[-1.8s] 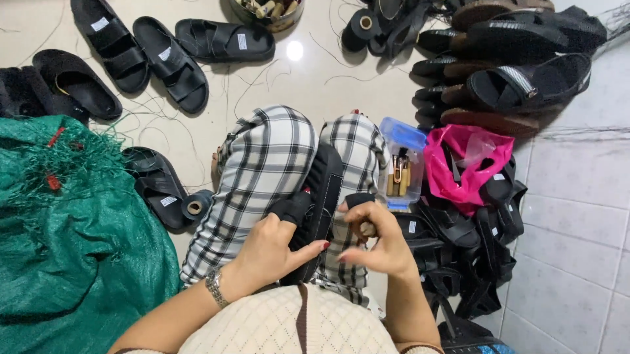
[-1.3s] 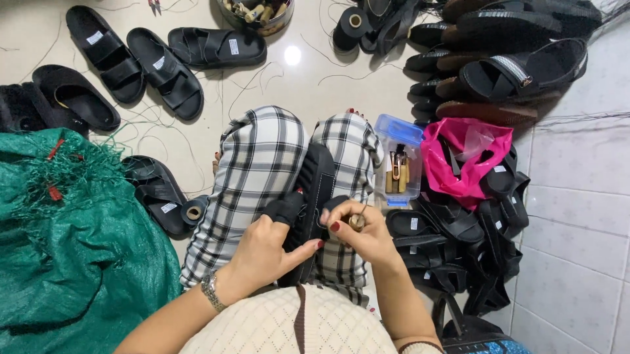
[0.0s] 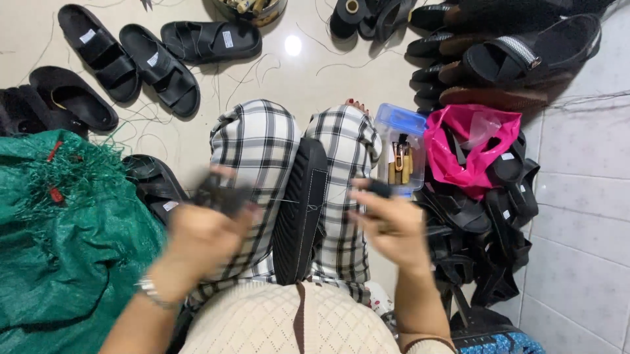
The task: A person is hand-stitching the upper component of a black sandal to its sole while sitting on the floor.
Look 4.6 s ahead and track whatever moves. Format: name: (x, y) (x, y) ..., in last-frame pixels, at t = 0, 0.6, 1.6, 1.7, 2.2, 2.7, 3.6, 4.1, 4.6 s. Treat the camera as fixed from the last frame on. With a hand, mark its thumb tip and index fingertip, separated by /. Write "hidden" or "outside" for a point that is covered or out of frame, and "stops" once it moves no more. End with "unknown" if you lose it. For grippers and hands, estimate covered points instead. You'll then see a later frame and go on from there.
wooden-handled stitching awl: (378, 222) (369, 195) (350, 210) (349, 209) (348, 208) (338, 207) (351, 224) (369, 217) (348, 223)
left hand: (239, 207)/(232, 196) (293, 233)/(262, 240) (292, 242)/(298, 163) (293, 241)/(300, 163) (295, 243)/(304, 165) (298, 242)/(307, 168) (316, 241)/(288, 216) (312, 243)/(287, 196) (287, 216)/(285, 204)
right hand: (372, 219)/(367, 193) (343, 189)/(340, 197) (350, 224)/(323, 202) (350, 222)/(322, 201) (352, 221)/(322, 201) (342, 221)/(317, 199) (360, 232)/(325, 210) (342, 229)/(344, 230) (339, 218)/(329, 211)

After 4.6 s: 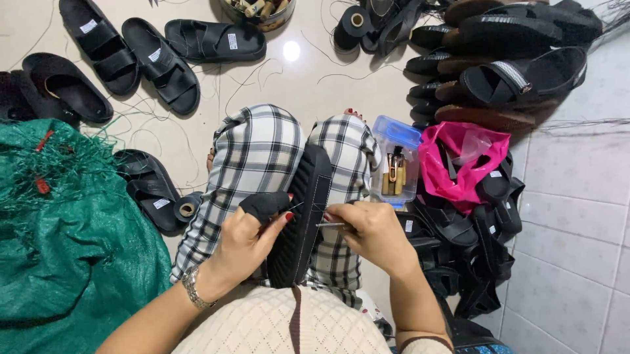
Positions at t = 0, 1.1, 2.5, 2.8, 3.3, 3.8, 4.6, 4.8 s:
wooden-handled stitching awl: (346, 225) (453, 230) (349, 205) (326, 188) (378, 205) (350, 220) (341, 225) (338, 218)
thin stitching thread: (317, 208) (313, 205) (310, 207) (309, 204) (316, 199) (310, 216) (305, 218) (302, 213)
left hand: (286, 216)/(286, 204) (175, 190)/(165, 168) (267, 255)/(244, 274) (298, 265)/(273, 250) (253, 257)/(242, 244) (287, 239)/(298, 165) (296, 242)/(305, 177) (295, 239)/(299, 178)
right hand: (337, 221)/(328, 212) (435, 205)/(442, 183) (329, 198)/(330, 201) (300, 179)/(337, 143) (351, 201)/(352, 162) (346, 228)/(324, 206) (347, 242)/(319, 212) (328, 229)/(314, 210)

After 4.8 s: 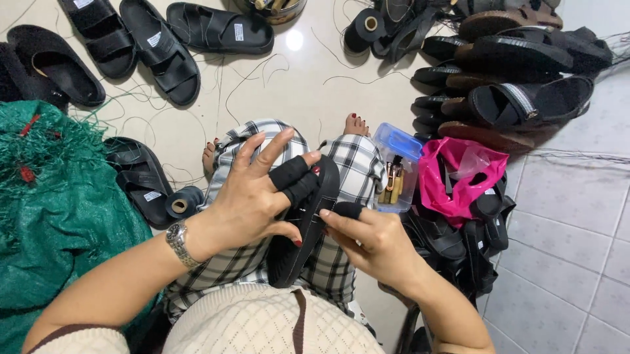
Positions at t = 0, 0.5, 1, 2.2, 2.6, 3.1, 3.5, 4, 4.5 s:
black sandal with ridged sole: (307, 220) (308, 219) (310, 217) (315, 207) (307, 214) (307, 214) (307, 214) (308, 205) (305, 215)
wooden-handled stitching awl: (348, 224) (344, 220) (399, 266) (352, 238) (477, 240) (362, 222) (372, 209) (348, 191) (371, 211)
thin stitching thread: (312, 216) (320, 215) (323, 219) (329, 204) (321, 203) (325, 203) (319, 204) stops
left hand: (303, 242)/(312, 180) (287, 232)/(300, 222) (309, 241)/(298, 205) (323, 233)/(297, 221) (204, 189)/(190, 182) (282, 235)/(255, 237) (297, 212)/(275, 204) (307, 247)/(273, 240) (286, 260)/(265, 248)
right hand: (337, 234)/(325, 214) (340, 222)/(336, 213) (385, 265)/(355, 225) (354, 227)/(340, 205) (460, 202)/(463, 199) (339, 214)/(340, 196) (352, 203)/(350, 211) (329, 182)/(333, 187) (350, 201)/(349, 196)

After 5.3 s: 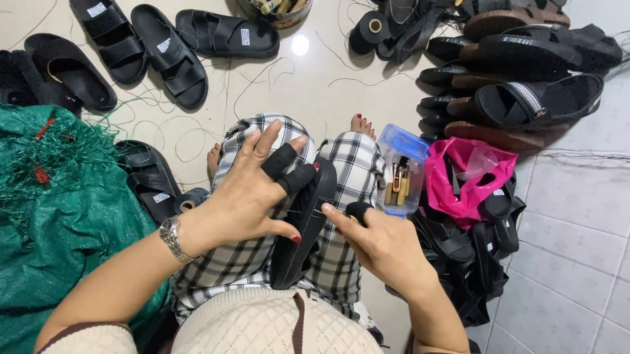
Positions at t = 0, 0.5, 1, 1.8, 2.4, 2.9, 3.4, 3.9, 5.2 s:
wooden-handled stitching awl: (352, 218) (353, 219) (353, 219) (354, 218) (348, 215) (348, 216) (376, 241) (364, 238) (374, 230)
thin stitching thread: (307, 212) (307, 212) (307, 212) (307, 212) (309, 208) (320, 211) (329, 215) (330, 217) (333, 221)
left hand: (292, 238)/(313, 166) (295, 240)/(313, 169) (293, 238)/(314, 168) (297, 237)/(313, 172) (306, 230)/(301, 183) (307, 229)/(299, 218) (308, 237)/(293, 188) (317, 230)/(311, 187) (296, 256)/(301, 249)
right hand: (346, 229)/(326, 205) (350, 230)/(325, 204) (348, 229)/(326, 204) (354, 230)/(327, 204) (337, 220)/(330, 203) (342, 217)/(338, 209) (351, 245)/(352, 221) (343, 238)/(342, 234) (347, 232)/(345, 238)

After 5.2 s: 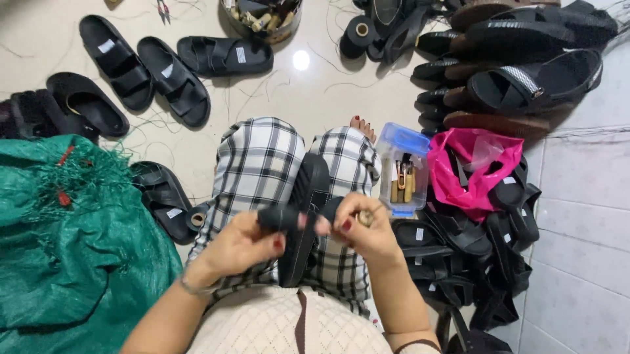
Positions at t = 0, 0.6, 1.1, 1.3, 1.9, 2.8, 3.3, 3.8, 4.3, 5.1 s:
wooden-handled stitching awl: (364, 217) (378, 187) (353, 205) (353, 204) (401, 199) (349, 207) (350, 205) (349, 205) (336, 201) (343, 202)
left hand: (290, 250)/(295, 243) (240, 239)/(244, 254) (289, 224)/(291, 150) (294, 226)/(299, 153) (296, 224)/(301, 160) (295, 229)/(302, 162) (295, 228)/(301, 164) (294, 228)/(301, 161) (286, 222)/(298, 152) (289, 226)/(298, 158)
right hand: (337, 222)/(337, 228) (356, 189)/(358, 176) (348, 217)/(326, 193) (348, 216)/(325, 193) (388, 200)/(380, 169) (348, 219)/(325, 193) (347, 217)/(323, 193) (348, 217)/(321, 192) (333, 214)/(314, 184) (340, 213)/(316, 188)

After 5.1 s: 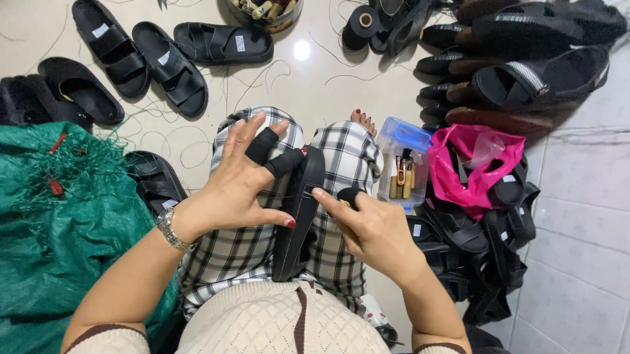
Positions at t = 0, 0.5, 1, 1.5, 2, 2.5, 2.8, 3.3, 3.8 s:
wooden-handled stitching awl: (344, 204) (348, 203) (348, 205) (345, 198) (338, 197) (373, 223) (386, 231) (523, 210) (361, 211)
thin stitching thread: (307, 195) (307, 195) (296, 198) (309, 191) (308, 192) (315, 199) (320, 204) (312, 189) (319, 187)
left hand: (288, 226)/(298, 157) (293, 223)/(303, 160) (303, 226)/(285, 188) (299, 212)/(287, 177) (303, 225)/(292, 216) (301, 227)/(282, 174) (307, 225)/(297, 175) (164, 169)/(151, 170) (216, 226)/(179, 220)
right hand: (340, 214)/(317, 188) (346, 216)/(321, 190) (355, 220)/(323, 190) (336, 199)/(334, 184) (335, 200)/(328, 192) (341, 220)/(338, 203) (357, 239)/(350, 233) (506, 189)/(517, 176) (332, 206)/(328, 208)

